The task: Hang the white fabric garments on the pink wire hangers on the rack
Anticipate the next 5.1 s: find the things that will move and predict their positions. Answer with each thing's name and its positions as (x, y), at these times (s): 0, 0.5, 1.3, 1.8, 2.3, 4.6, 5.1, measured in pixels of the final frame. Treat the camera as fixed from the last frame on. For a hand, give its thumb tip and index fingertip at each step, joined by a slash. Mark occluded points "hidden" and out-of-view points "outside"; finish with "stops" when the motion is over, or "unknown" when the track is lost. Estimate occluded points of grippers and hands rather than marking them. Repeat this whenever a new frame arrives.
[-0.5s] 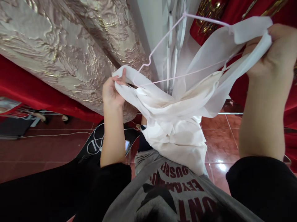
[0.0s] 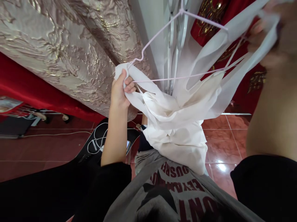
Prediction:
white fabric garment: (180, 112) (176, 121) (175, 122) (175, 125) (175, 125) (181, 118) (182, 118)
pink wire hanger: (183, 48) (178, 50) (171, 49) (171, 49) (171, 49) (181, 49) (179, 48)
left hand: (126, 65)/(124, 78) (117, 72)/(123, 74) (117, 81)/(120, 78) (133, 95)/(132, 95) (120, 91)/(118, 97) (139, 52)/(130, 67) (143, 54)/(132, 70)

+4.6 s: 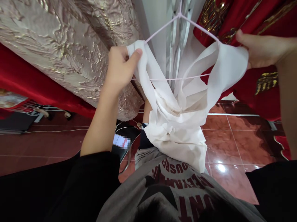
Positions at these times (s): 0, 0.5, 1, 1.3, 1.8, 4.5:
white fabric garment: (181, 117) (182, 117) (181, 116) (181, 117) (183, 120) (187, 121)
pink wire hanger: (182, 49) (181, 48) (182, 50) (181, 50) (185, 49) (180, 56)
left hand: (141, 52)/(132, 66) (145, 53)/(134, 68) (143, 52)/(132, 67) (144, 52)/(131, 68) (150, 58)/(137, 71) (143, 86)/(144, 91)

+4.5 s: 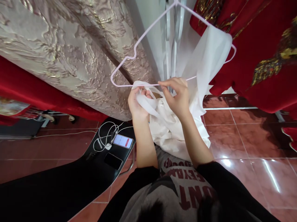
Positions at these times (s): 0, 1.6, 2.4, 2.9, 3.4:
white fabric garment: (188, 117) (181, 114) (180, 115) (184, 111) (181, 117)
pink wire hanger: (175, 48) (175, 46) (174, 46) (176, 46) (187, 43)
left hand: (141, 84)/(141, 89) (141, 78)/(146, 83) (144, 78)/(147, 83) (147, 78)/(150, 83) (149, 78)/(152, 83)
right hand: (164, 86)/(158, 85) (237, 59)/(230, 63) (212, 56)/(228, 66) unknown

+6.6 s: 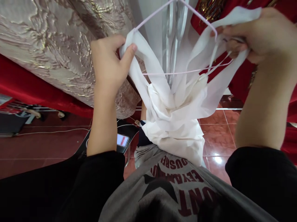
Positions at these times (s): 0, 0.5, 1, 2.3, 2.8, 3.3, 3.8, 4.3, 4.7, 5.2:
white fabric garment: (175, 111) (174, 113) (174, 115) (171, 112) (171, 116) (176, 122) (177, 115) (174, 118) (180, 112) (182, 111)
pink wire hanger: (176, 40) (175, 40) (176, 39) (177, 47) (174, 48) (169, 44) (165, 41) (155, 37) (158, 44) (163, 46)
left hand: (136, 50)/(122, 63) (140, 51)/(131, 65) (134, 61)/(136, 56) (100, 52)/(94, 35) (127, 85)/(123, 77) (150, 85)/(152, 82) (143, 80)/(149, 78) (146, 89)/(143, 90) (149, 78)/(147, 71) (154, 79)/(152, 78)
right hand: (223, 32)/(213, 34) (216, 38)/(228, 35) unknown

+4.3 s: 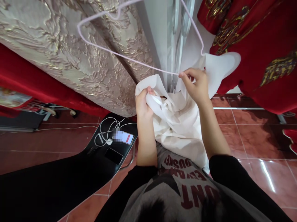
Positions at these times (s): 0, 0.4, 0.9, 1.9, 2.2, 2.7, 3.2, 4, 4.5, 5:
white fabric garment: (179, 117) (185, 111) (187, 110) (189, 110) (188, 111) (188, 113) (188, 112) (188, 111) (190, 112) (193, 111)
pink wire hanger: (160, 34) (163, 41) (167, 43) (171, 45) (173, 44) (170, 45) (171, 44) (173, 45) (176, 45) (172, 43)
left hand: (150, 88)/(148, 89) (154, 76)/(152, 70) (158, 77)/(157, 76) (160, 77)/(158, 77) (161, 77)/(157, 75) (163, 79)/(159, 77) (165, 79)/(161, 79) (164, 79)/(159, 77) (161, 76)/(158, 68) (162, 78)/(158, 66)
right hand: (180, 72)/(180, 80) (190, 75)/(192, 83) (217, 74)/(234, 64) (269, 70)/(243, 59) (279, 71)/(241, 69) (219, 67)/(239, 57) (210, 69)/(231, 50) (234, 49)/(252, 24) (233, 50)/(246, 32) (272, 32)/outside

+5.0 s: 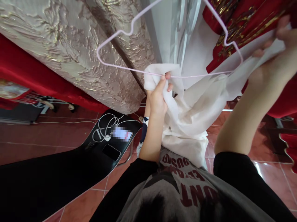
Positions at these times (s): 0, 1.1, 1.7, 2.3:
white fabric garment: (193, 111) (186, 112) (182, 119) (181, 118)
pink wire hanger: (175, 40) (205, 39) stops
left hand: (163, 76)/(160, 63) (176, 77)/(176, 69) (154, 104)/(155, 97) (139, 107)/(137, 91)
right hand: (277, 35)/outside (203, 81)/(197, 69) (201, 70)/(198, 70) (201, 71)/(197, 70)

